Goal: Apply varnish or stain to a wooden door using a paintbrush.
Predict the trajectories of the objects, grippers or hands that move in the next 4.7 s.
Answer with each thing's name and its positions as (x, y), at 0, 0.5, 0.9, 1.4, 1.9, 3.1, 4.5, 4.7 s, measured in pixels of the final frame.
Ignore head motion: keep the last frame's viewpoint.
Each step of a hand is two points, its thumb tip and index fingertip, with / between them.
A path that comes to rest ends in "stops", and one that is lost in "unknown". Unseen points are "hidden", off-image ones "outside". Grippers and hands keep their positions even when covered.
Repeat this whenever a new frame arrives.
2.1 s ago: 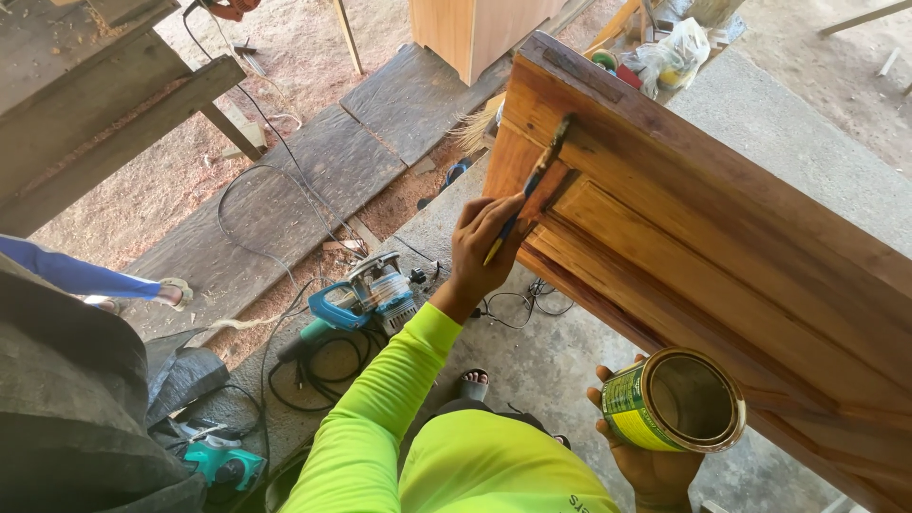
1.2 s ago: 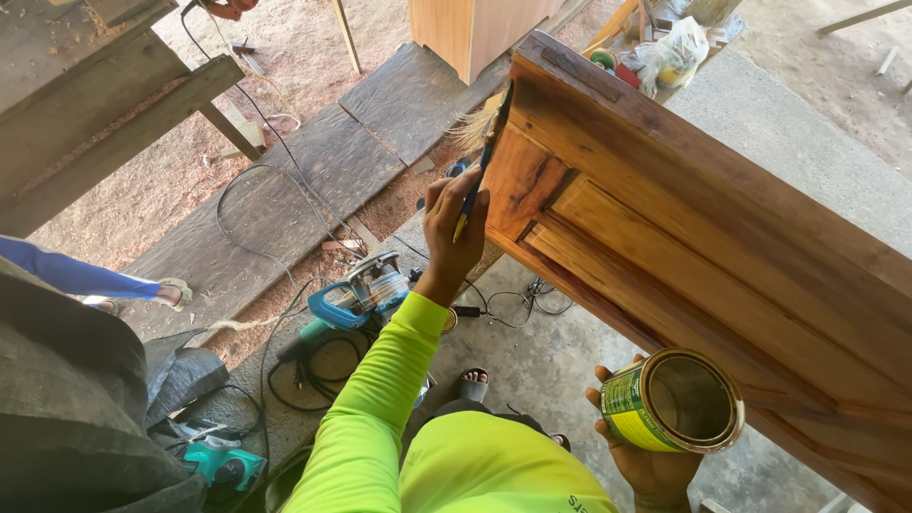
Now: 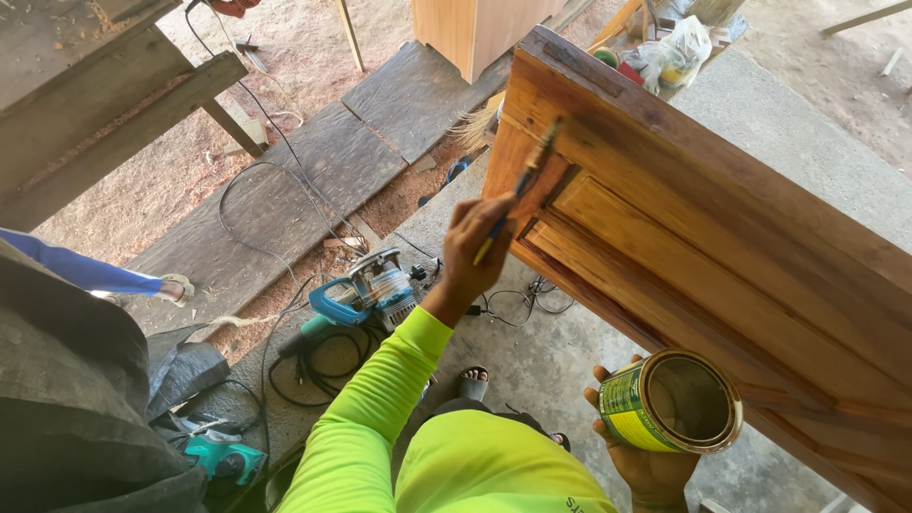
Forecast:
paintbrush with blue and yellow handle: (524, 181) (488, 156) (490, 172) (517, 180) (543, 187) (541, 175) (541, 175) (509, 142)
open green and yellow varnish can: (671, 403) (670, 404) (668, 402) (665, 405) (670, 405) (681, 411) (689, 421) (679, 409)
left hand: (521, 223)/(518, 200) (493, 187)/(485, 166) (495, 210)/(490, 189) (512, 218)/(507, 194) (533, 223)/(528, 201) (546, 207)/(535, 186) (533, 206)/(529, 183) (515, 182)/(509, 160)
right hand: (706, 402)/(635, 359) (706, 407)/(631, 362) (698, 400)/(629, 359) (701, 407)/(629, 363) (701, 400)/(633, 363) (716, 412)/(644, 367) (723, 421)/(652, 372) (715, 411)/(645, 366)

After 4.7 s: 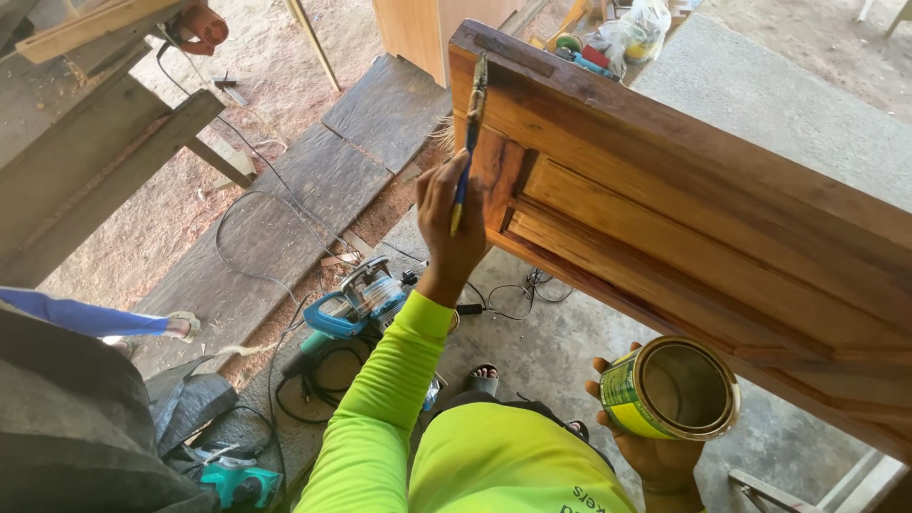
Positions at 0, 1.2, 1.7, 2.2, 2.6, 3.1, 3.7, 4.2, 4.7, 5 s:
paintbrush with blue and yellow handle: (470, 143) (550, 201) (526, 173) (531, 177) (617, 227) (452, 113) (568, 206) (636, 234) (593, 197) (465, 143)
open green and yellow varnish can: (671, 389) (673, 392) (669, 388) (671, 396) (674, 390) (694, 402) (696, 403) (695, 409) (691, 414) (680, 408)
left hand: (481, 180)/(472, 160) (532, 232)/(531, 208) (534, 211)/(521, 188) (541, 212)/(529, 188) (606, 264)/(606, 235) (459, 141)/(449, 124) (576, 250)/(574, 226) (623, 269)/(624, 239) (579, 229)/(582, 202) (471, 167)/(466, 147)
right hand: (707, 388)/(634, 349) (715, 395)/(638, 352) (710, 388)/(633, 348) (709, 399)/(642, 354) (722, 393)/(645, 352) (736, 403)/(659, 358) (735, 404)/(661, 360) (732, 411)/(661, 364) (730, 424)/(662, 374) (715, 412)/(651, 368)

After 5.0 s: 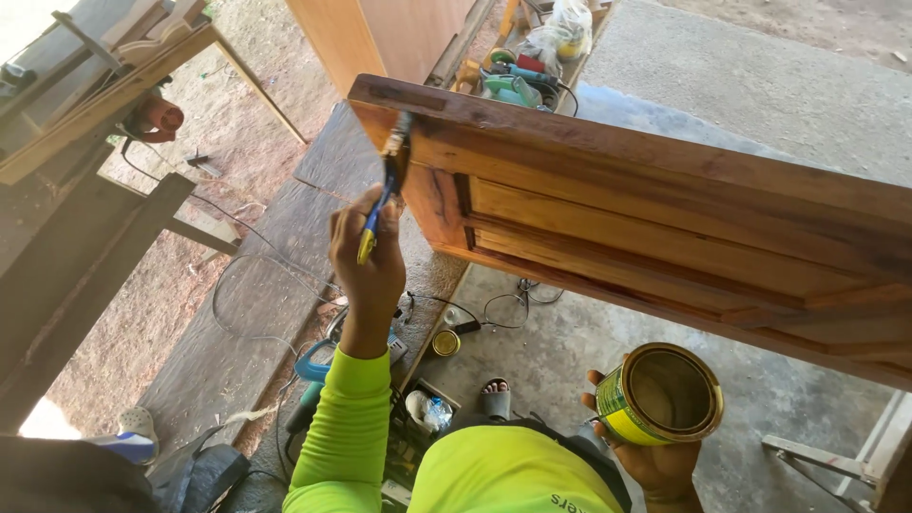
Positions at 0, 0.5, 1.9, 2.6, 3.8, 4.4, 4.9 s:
paintbrush with blue and yellow handle: (388, 185) (508, 206) (536, 223) (475, 218) (596, 247) (633, 244) (504, 208)
open green and yellow varnish can: (660, 395) (674, 400) (708, 400) (707, 398) (717, 402) (708, 390) (711, 392)
left hand: (398, 207)/(390, 188) (512, 239)/(497, 218) (542, 259)/(532, 238) (494, 246)/(481, 229) (599, 286)/(594, 263) (625, 272)/(616, 247) (516, 239)/(510, 219)
right hand: (693, 393)/(626, 359) (712, 397)/(634, 361) (748, 388)/(660, 360) (741, 386)/(657, 359) (759, 389)/(669, 359) (745, 373)/(666, 356) (749, 379)/(668, 361)

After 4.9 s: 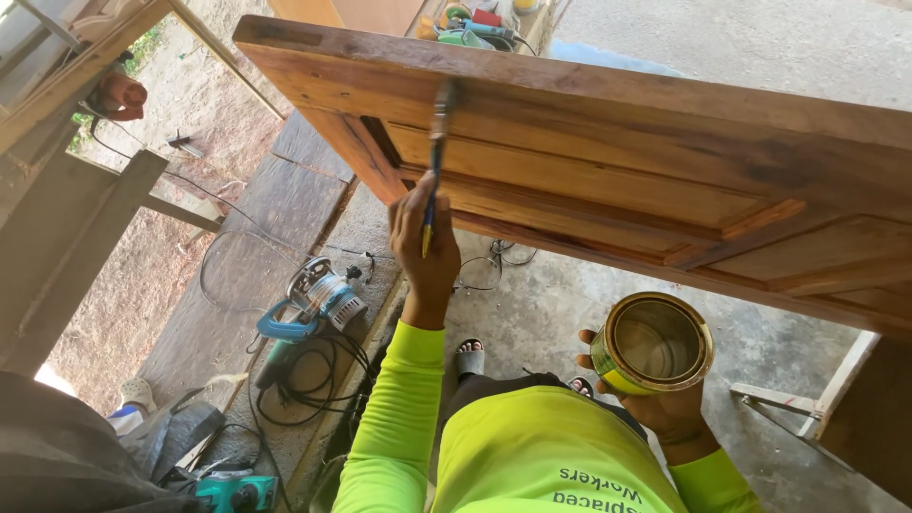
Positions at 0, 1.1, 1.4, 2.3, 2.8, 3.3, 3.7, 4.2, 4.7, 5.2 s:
paintbrush with blue and yellow handle: (436, 164) (344, 138) (476, 190) (440, 179) (390, 161) (366, 172) (459, 204) (334, 151) (324, 135) (336, 167)
open green and yellow varnish can: (651, 345) (649, 346) (634, 342) (621, 344) stops
left hand: (451, 196)/(442, 174) (358, 162)/(346, 146) (458, 216)/(448, 190) (445, 222)/(436, 195) (397, 194)/(388, 178) (387, 205)/(370, 187) (462, 238)/(450, 215) (346, 179)/(328, 162) (295, 176)/(303, 156) (307, 191)/(317, 180)
right hand: (688, 331)/(612, 317) (691, 333)/(607, 311) (671, 330)/(594, 309) (652, 330)/(581, 309) (651, 330)/(577, 310) stops

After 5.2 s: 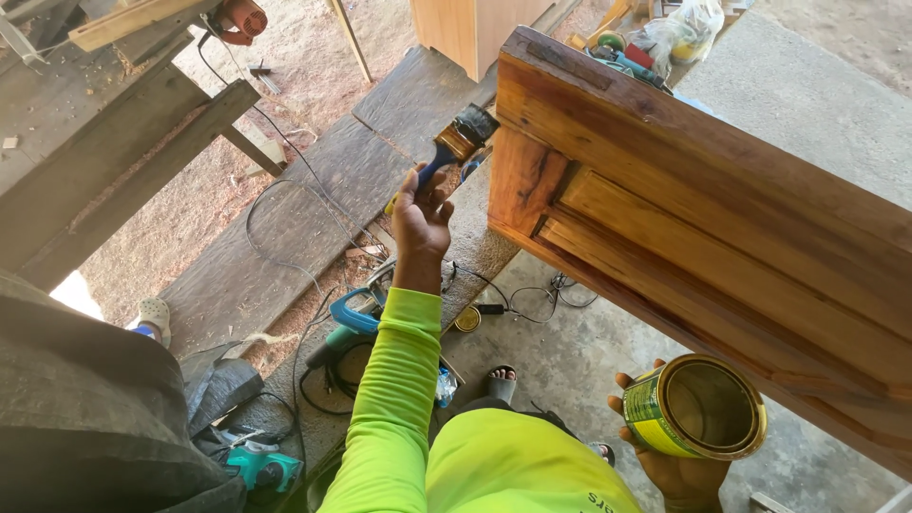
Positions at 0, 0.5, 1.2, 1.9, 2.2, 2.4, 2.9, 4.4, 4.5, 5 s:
paintbrush with blue and yellow handle: (443, 157) (453, 136) (517, 179) (584, 223) (521, 191) (540, 185) (475, 152) (550, 174) (591, 195) (640, 231)
open green and yellow varnish can: (694, 408) (692, 409) (688, 403) (688, 399) (689, 405) (693, 410) (706, 415) (698, 413) (704, 420) (762, 460)
left hand: (410, 174)/(421, 165) (418, 152)/(433, 142) (532, 213)/(518, 194) (584, 260)/(570, 234) (541, 234)/(531, 213) (552, 223)/(536, 200) (498, 188)/(488, 172) (560, 208)/(546, 187) (603, 237)/(588, 211) (659, 276)/(652, 253)
right hand: (737, 406)/(655, 364) (732, 409)/(652, 365) (730, 402)/(650, 358) (730, 400)/(649, 357) (735, 406)/(653, 361) (739, 409)/(656, 365) (751, 416)/(669, 371) (741, 412)/(662, 366) (748, 426)/(670, 372) (816, 469)/(724, 406)

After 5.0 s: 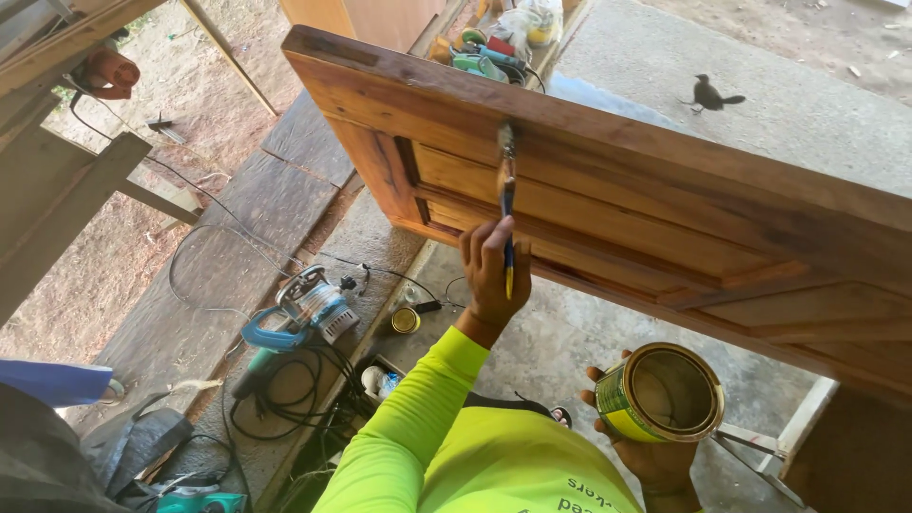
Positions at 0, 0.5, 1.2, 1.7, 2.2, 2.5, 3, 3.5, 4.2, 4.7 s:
paintbrush with blue and yellow handle: (507, 204) (559, 213) (588, 206) (537, 270) (711, 392) (722, 409) (716, 413) (710, 414) (698, 414) (698, 413)
open green and yellow varnish can: (660, 395) (668, 376) (668, 374) (678, 378) (647, 391) (657, 391) (630, 402) (656, 405) (651, 408) (643, 406)
left hand: (534, 243)/(520, 222) (578, 252)/(568, 229) (574, 248)/(576, 227) (504, 273)/(503, 257) (708, 421)/(713, 391) (740, 437)/(734, 403) (727, 429)/(728, 405) (700, 420)/(717, 403) (685, 420)/(699, 401) (689, 424)/(693, 403)
right hand: (702, 392)/(624, 354) (709, 366)/(632, 337) (705, 366)/(635, 342) (725, 358)/(660, 324) (685, 350)/(624, 322) (696, 355)/(626, 324) (632, 364)/(602, 348) (677, 358)/(619, 328) (693, 357)/(618, 325) (680, 358)/(613, 332)

